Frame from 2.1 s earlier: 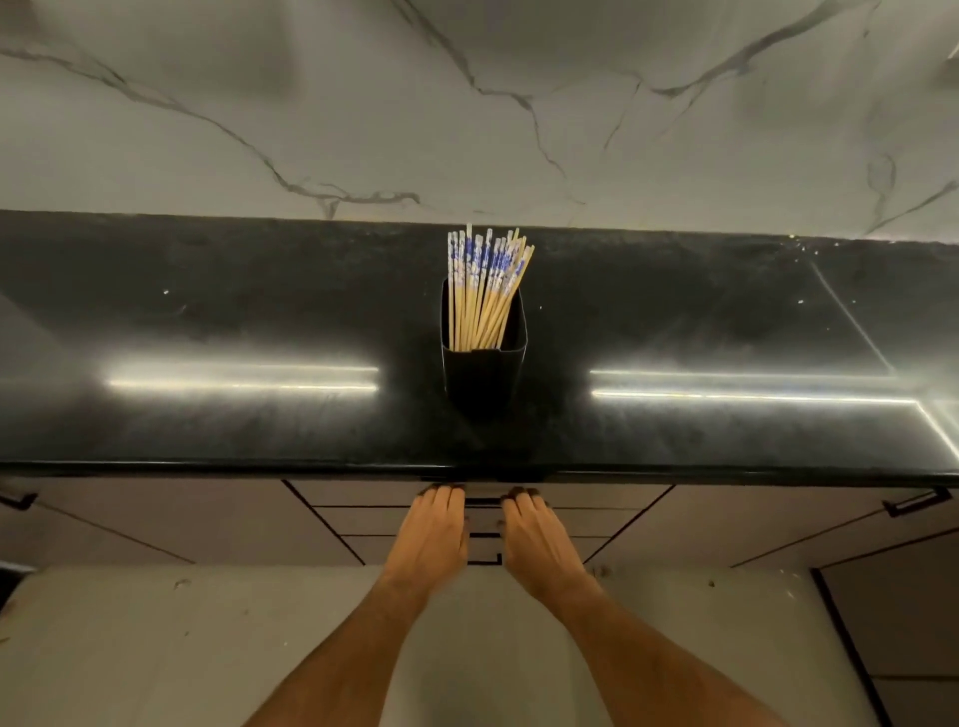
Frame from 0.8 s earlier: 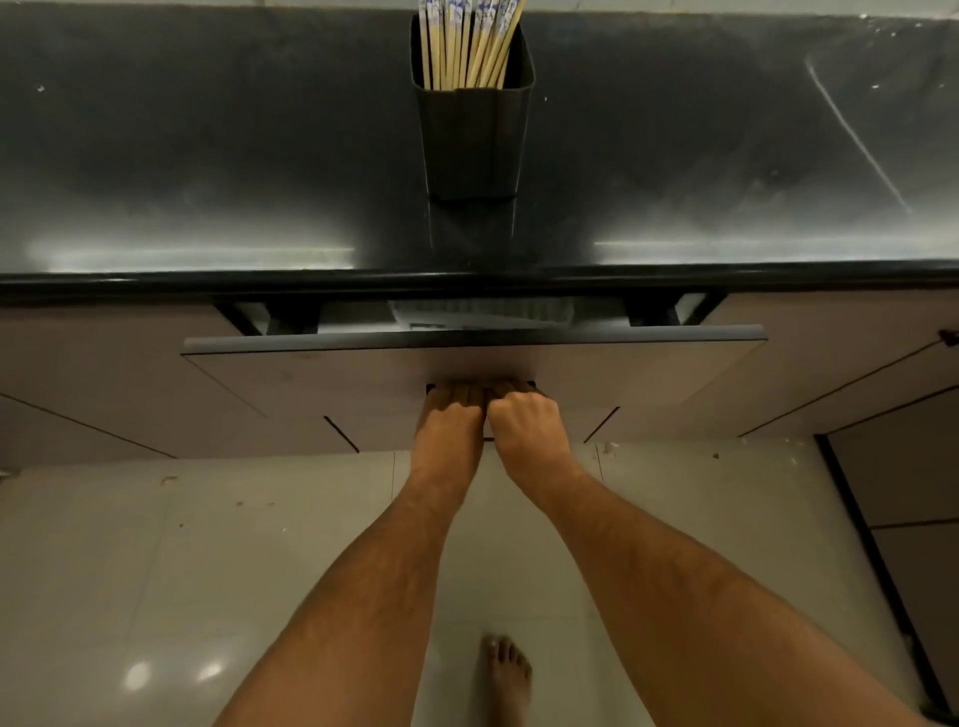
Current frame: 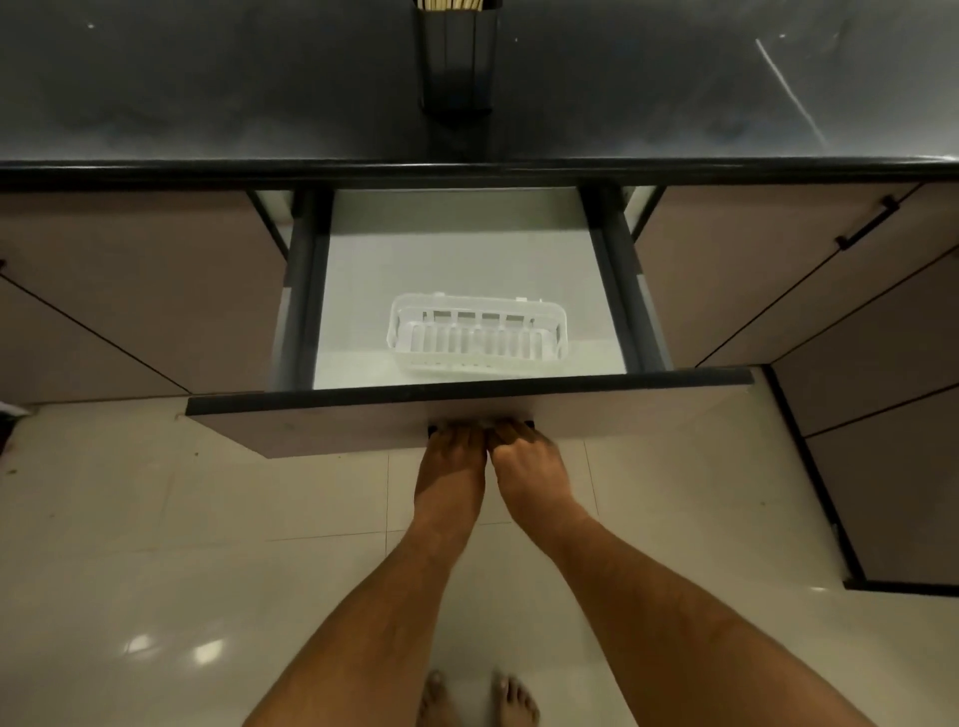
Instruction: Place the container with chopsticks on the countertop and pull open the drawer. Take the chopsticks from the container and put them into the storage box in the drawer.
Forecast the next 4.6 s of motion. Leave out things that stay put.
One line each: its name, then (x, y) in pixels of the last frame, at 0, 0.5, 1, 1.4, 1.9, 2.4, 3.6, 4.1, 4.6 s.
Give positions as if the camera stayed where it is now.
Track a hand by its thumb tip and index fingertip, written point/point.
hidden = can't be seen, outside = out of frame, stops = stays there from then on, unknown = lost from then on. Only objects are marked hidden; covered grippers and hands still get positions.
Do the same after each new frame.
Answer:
clear plastic storage box: (478, 334) (478, 334) (478, 334) (478, 334) (483, 366) (478, 360) hidden hidden hidden
left hand: (478, 469)/(484, 420) (489, 510)/(489, 476) (500, 489)/(501, 441) (451, 387)/(427, 339) (409, 352)/(393, 342) (408, 359)/(398, 354) outside outside outside
right hand: (498, 469)/(491, 449) (507, 526)/(491, 484) (543, 478)/(535, 433) (565, 372)/(570, 335) (563, 358)/(569, 340) (548, 350)/(563, 338) outside outside outside

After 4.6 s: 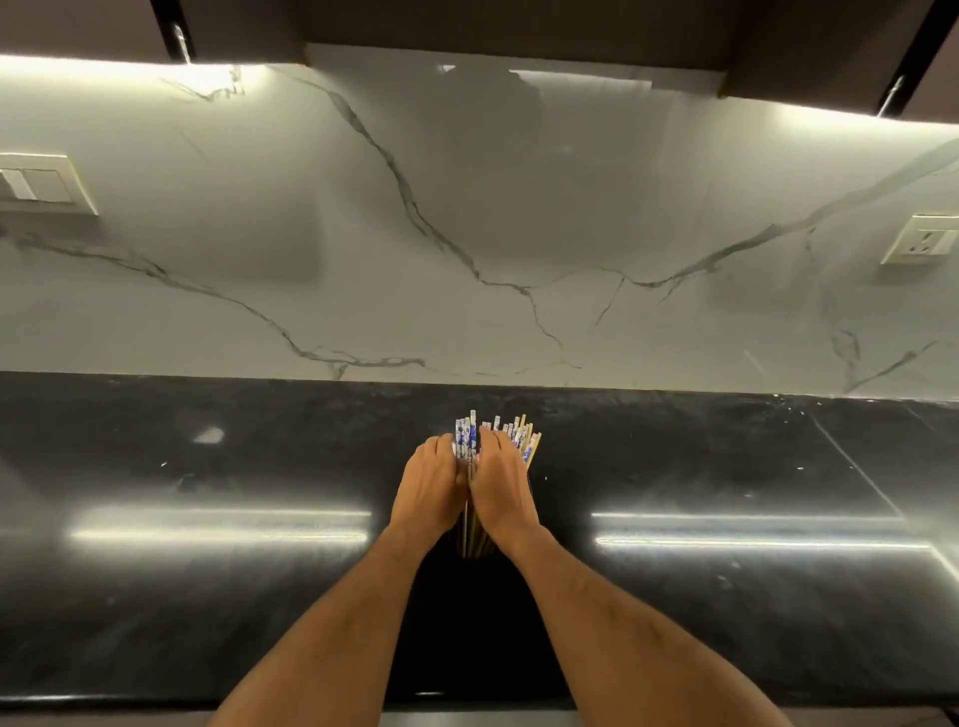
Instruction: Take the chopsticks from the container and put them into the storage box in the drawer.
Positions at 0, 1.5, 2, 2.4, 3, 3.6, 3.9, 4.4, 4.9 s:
bunch of blue-patterned wooden chopsticks: hidden (472, 486) (493, 449) (523, 467) (564, 507) (513, 583) (499, 649) outside outside
left hand: (462, 457)/(462, 449) (456, 475)/(459, 462) (478, 438)/(488, 432) (523, 463)/(539, 464) (563, 504)/(578, 507) (508, 573)/(511, 571) (485, 670)/(497, 648) outside outside
right hand: (475, 452)/(475, 436) (462, 472)/(466, 468) (486, 407)/(492, 396) (521, 409)/(563, 325) (563, 446)/(590, 374) (568, 553)/(589, 472) (541, 673)/(532, 652) outside outside

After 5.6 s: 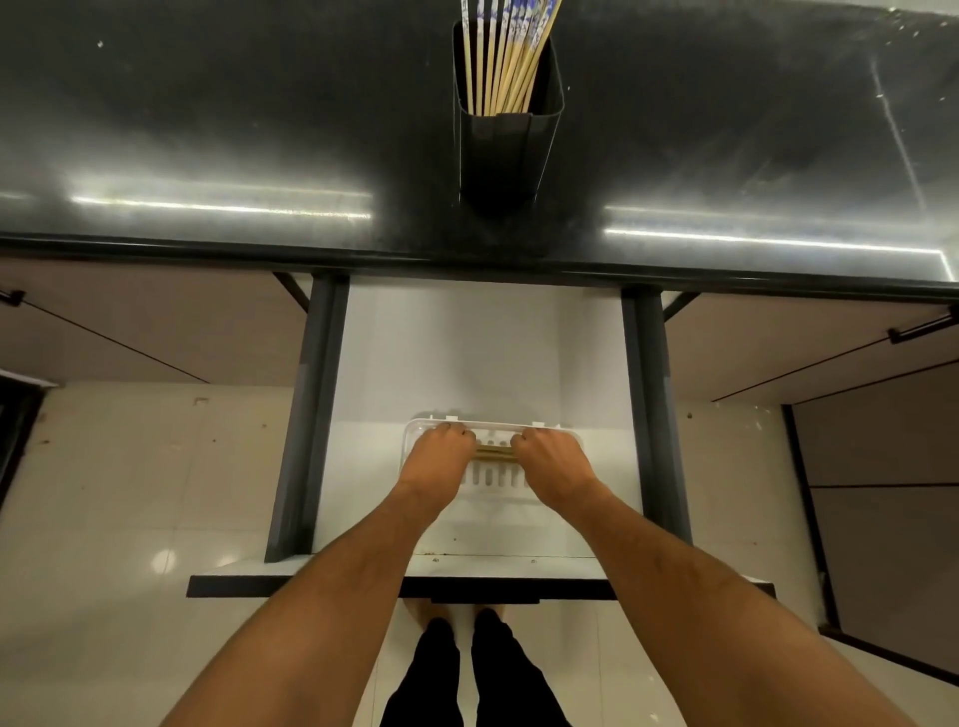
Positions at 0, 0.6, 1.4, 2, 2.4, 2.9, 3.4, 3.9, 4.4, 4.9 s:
bunch of blue-patterned wooden chopsticks: (494, 453) (494, 468) (492, 481) (492, 481) (492, 481) (492, 481) hidden hidden hidden hidden
left hand: (458, 459)/(468, 435) (451, 456)/(465, 440) (442, 419)/(441, 405) (391, 444)/(393, 454) (390, 401)/(399, 421) (433, 128)/(429, 120) outside (526, 11)/(526, 21) (527, 17)/(528, 36) (512, 19)/(526, 35)
right hand: (543, 462)/(526, 457) (533, 467)/(525, 459) (562, 409)/(558, 422) (608, 431)/(588, 456) (599, 397)/(580, 426) (561, 137)/(564, 132) outside (534, 12)/(548, 13) outside outside

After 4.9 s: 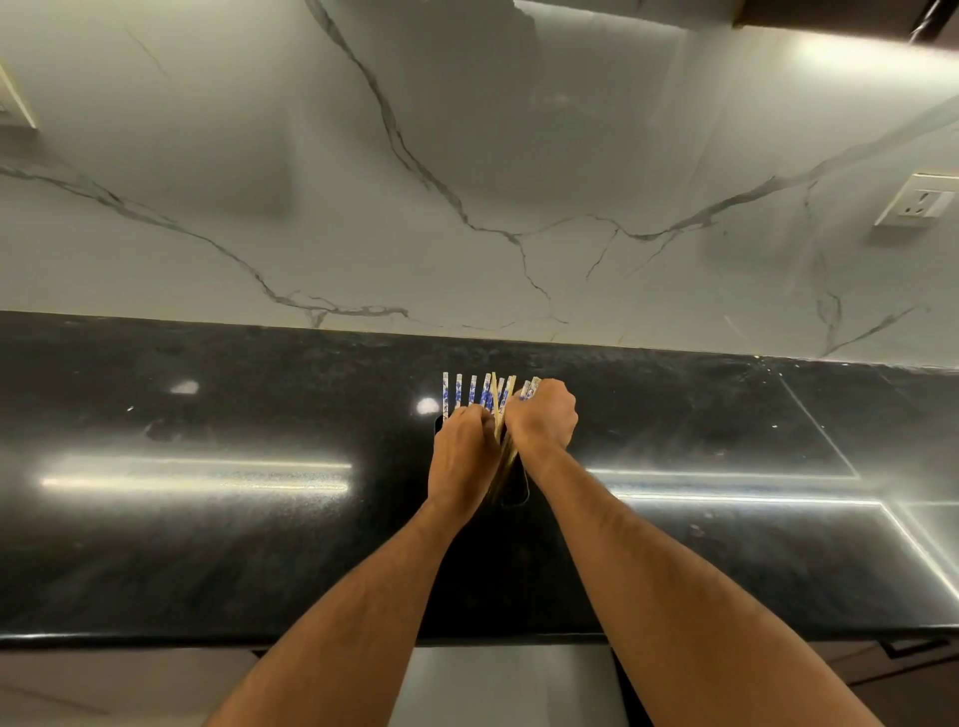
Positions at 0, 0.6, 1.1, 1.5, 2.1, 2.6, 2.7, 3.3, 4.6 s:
bunch of blue-patterned wooden chopsticks: (511, 436) (519, 398) (513, 416) (498, 453) (492, 498) (495, 515) (496, 515) (498, 521) (443, 417)
left hand: (481, 425)/(492, 437) (529, 395)/(541, 399) (526, 405)/(541, 411) (508, 443)/(525, 443) (511, 456)/(524, 506) (510, 471)/(537, 524) (516, 472)/(537, 522) (517, 498)/(519, 548) (440, 388)/(462, 386)
right hand: (518, 398)/(524, 406) (532, 327)/(539, 331) (559, 320)/(559, 333) (552, 361)/(555, 361) (548, 390)/(545, 378) (549, 404)/(545, 387) (562, 408)/(552, 394) (599, 361)/(599, 363) (509, 499)/(497, 494)

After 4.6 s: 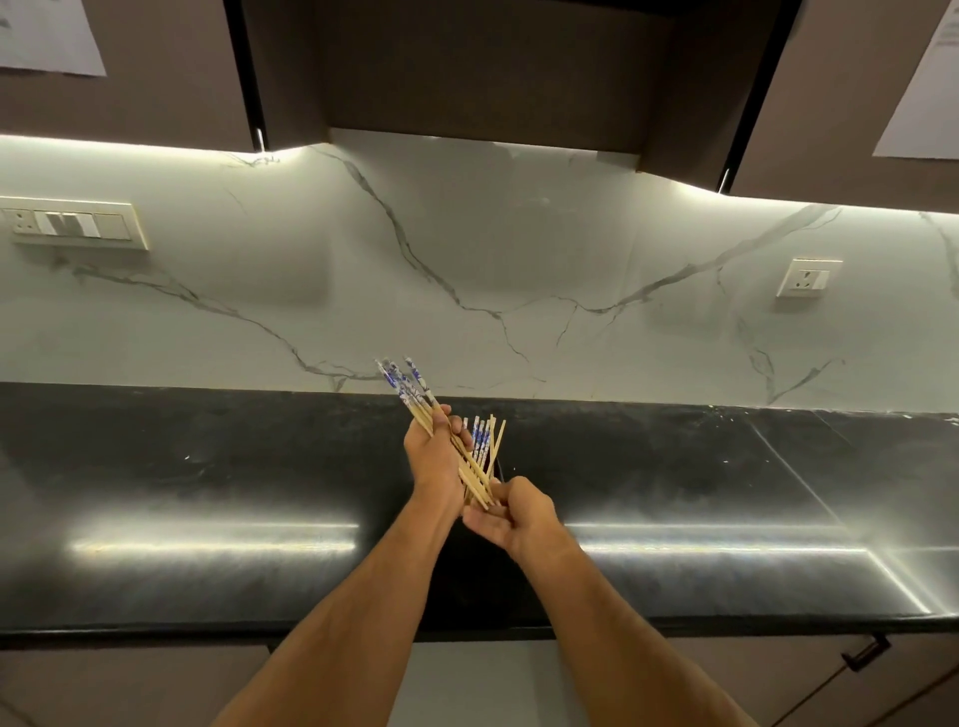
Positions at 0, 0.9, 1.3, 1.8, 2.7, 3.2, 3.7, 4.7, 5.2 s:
bunch of blue-patterned wooden chopsticks: (441, 435) (478, 508) (479, 512) (477, 517) (475, 520) (475, 530) (476, 596) outside outside
left hand: (438, 414)/(454, 412) (496, 488)/(510, 498) (498, 492)/(512, 502) (494, 503)/(508, 511) (488, 500)/(503, 516) (480, 544)/(484, 550) (462, 612)/(469, 596) outside outside
right hand: (490, 496)/(481, 494) (495, 448)/(496, 407) (496, 448)/(498, 415) (499, 452)/(505, 437) (507, 455)/(511, 432) (519, 474)/(529, 456) (502, 610)/(497, 596) outside outside

